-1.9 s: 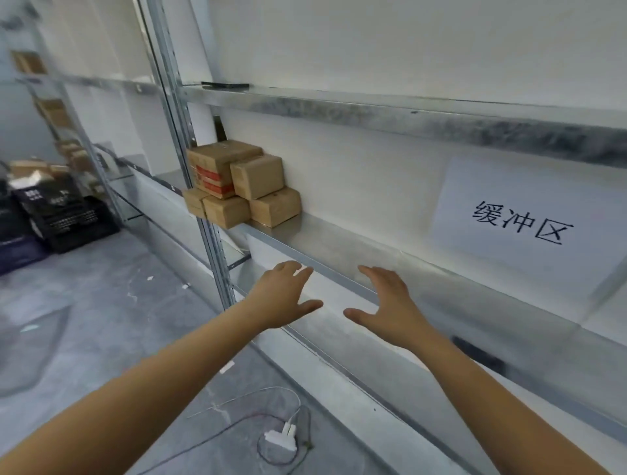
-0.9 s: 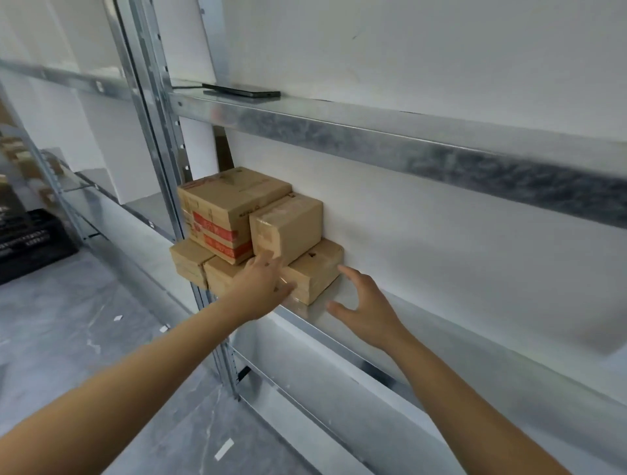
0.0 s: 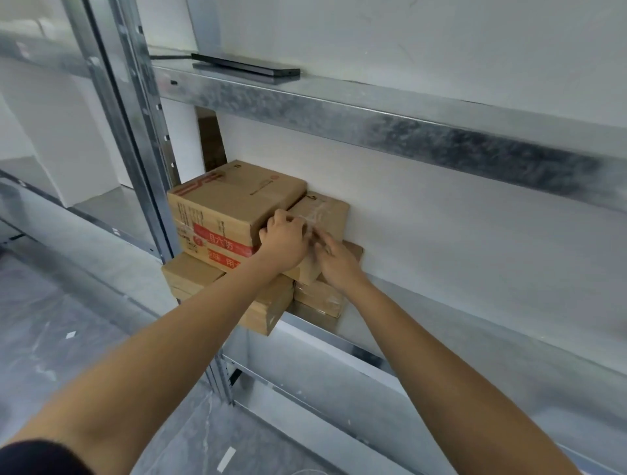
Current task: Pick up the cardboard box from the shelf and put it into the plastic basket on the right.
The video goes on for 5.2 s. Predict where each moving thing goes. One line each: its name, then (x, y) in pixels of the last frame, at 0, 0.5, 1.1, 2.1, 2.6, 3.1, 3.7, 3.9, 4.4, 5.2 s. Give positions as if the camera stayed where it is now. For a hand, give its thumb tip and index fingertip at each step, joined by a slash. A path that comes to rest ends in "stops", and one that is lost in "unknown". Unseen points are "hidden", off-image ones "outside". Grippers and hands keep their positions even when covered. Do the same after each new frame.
small taped cardboard box with pink note: (317, 227) (322, 236) (373, 269) outside hidden hidden hidden hidden hidden hidden
left hand: (307, 229)/(303, 224) (313, 238)/(299, 222) (321, 251)/(341, 268) (598, 404)/(591, 372) unknown
right hand: (314, 240)/(311, 223) (327, 249)/(323, 235) (426, 277)/(402, 273) outside unknown

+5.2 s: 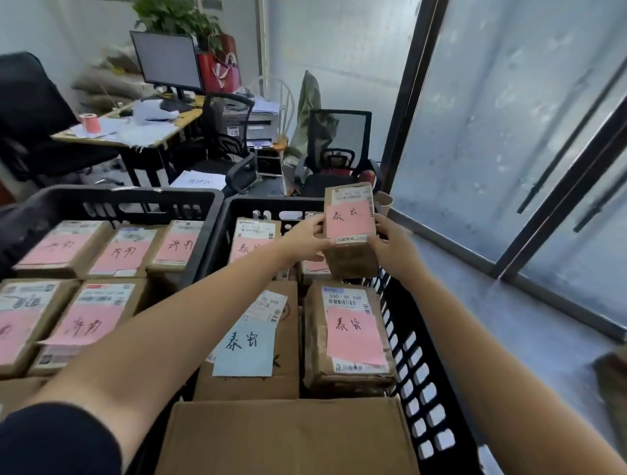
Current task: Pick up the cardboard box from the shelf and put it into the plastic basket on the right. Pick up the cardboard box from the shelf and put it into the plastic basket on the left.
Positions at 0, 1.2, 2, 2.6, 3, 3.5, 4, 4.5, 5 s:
small taped cardboard box with pink note: (351, 229) (319, 236) (309, 243) (310, 254) stops
left hand: (336, 244)/(332, 216) (305, 238)/(296, 225) (287, 281)/(274, 269) (90, 467)/(55, 409) unknown
right hand: (367, 233)/(364, 213) (318, 250)/(321, 232) (305, 278)/(318, 241) outside/(59, 380) unknown

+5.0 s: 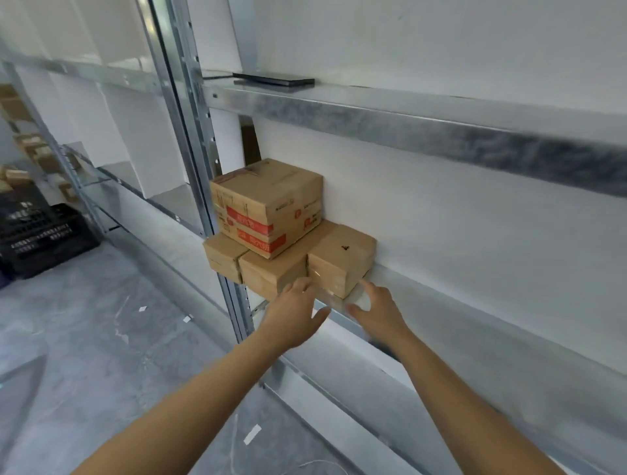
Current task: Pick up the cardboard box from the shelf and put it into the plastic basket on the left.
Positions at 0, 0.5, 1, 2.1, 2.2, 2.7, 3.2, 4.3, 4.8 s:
small cardboard box with a hole and pink note: (342, 259) (342, 255) (344, 263) (463, 361) (501, 402) hidden hidden hidden hidden
left hand: (329, 303)/(321, 284) (333, 253)/(328, 246) (342, 278)/(329, 245) (413, 292)/(437, 309) (458, 328)/(472, 352) unknown
right hand: (344, 302)/(354, 280) (339, 272)/(338, 259) (349, 275)/(353, 270) (554, 393)/(507, 389) (592, 453)/(561, 445) unknown

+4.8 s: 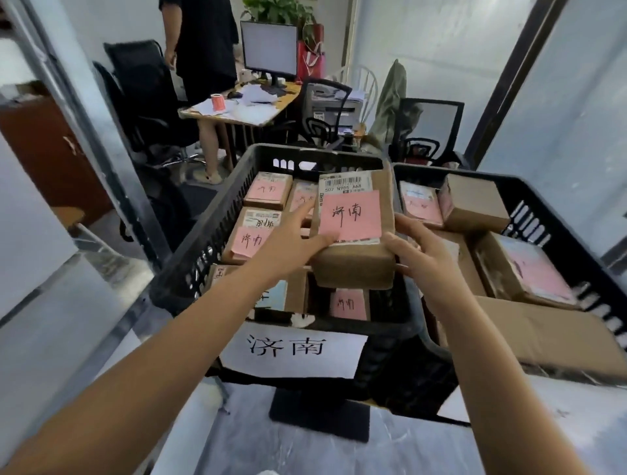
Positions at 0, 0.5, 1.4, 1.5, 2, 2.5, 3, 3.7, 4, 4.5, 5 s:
small cardboard box with a hole and pink note: (354, 228) (354, 268) (342, 266) (340, 271) (333, 299) (340, 299) (340, 299) hidden hidden hidden hidden
left hand: (340, 231)/(322, 194) (338, 267)/(341, 259) (316, 256)/(310, 238) (317, 263)/(312, 244) (316, 305)/(325, 283) (318, 284)/(316, 254) (216, 364)/(178, 319) unknown
right hand: (380, 233)/(387, 209) (366, 261)/(370, 250) (349, 255)/(368, 234) (345, 270)/(369, 227) (343, 305)/(347, 299) (346, 288)/(348, 240) (231, 381)/(215, 304) unknown

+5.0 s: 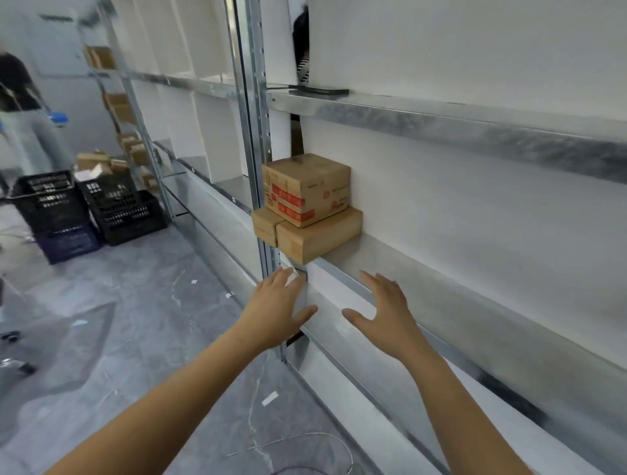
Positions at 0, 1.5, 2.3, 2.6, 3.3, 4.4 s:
large cardboard box with red tape: (307, 188) (302, 185) (329, 192) (358, 222) outside hidden
left hand: (320, 302)/(308, 268) (296, 171)/(295, 155) (297, 189)/(301, 169) (307, 173)/(338, 187) (432, 351)/(480, 361) unknown
right hand: (342, 306)/(362, 268) (309, 180)/(318, 172) (357, 194)/(356, 196) (423, 231)/(420, 232) outside unknown

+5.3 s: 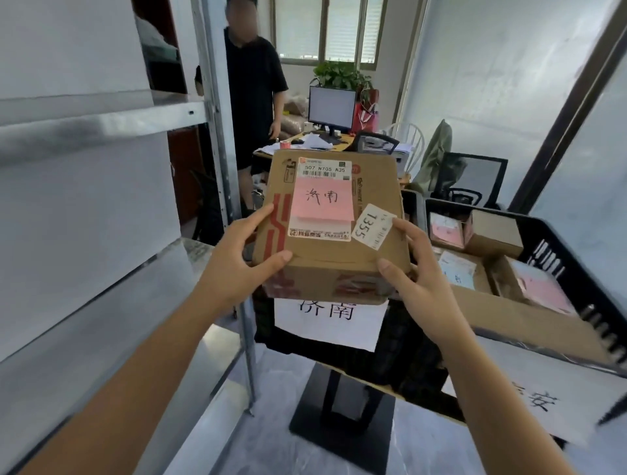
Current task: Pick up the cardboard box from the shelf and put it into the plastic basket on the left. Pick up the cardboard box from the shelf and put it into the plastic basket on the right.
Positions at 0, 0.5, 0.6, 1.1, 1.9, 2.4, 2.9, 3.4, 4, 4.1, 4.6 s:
large cardboard box with red tape: (331, 225) (342, 189) (341, 191) (333, 184) (330, 180) (336, 195) (336, 195) hidden hidden hidden hidden
left hand: (298, 248)/(270, 197) (321, 189)/(316, 169) (322, 187)/(318, 170) (318, 174)/(314, 163) (309, 202)/(297, 176) (293, 257)/(273, 232) (77, 409)/(28, 372) unknown
right hand: (379, 258)/(391, 221) (365, 201)/(378, 183) (362, 198)/(375, 184) (354, 182)/(367, 173) (332, 203)/(356, 175) (317, 260)/(331, 225) (118, 411)/(130, 329) unknown

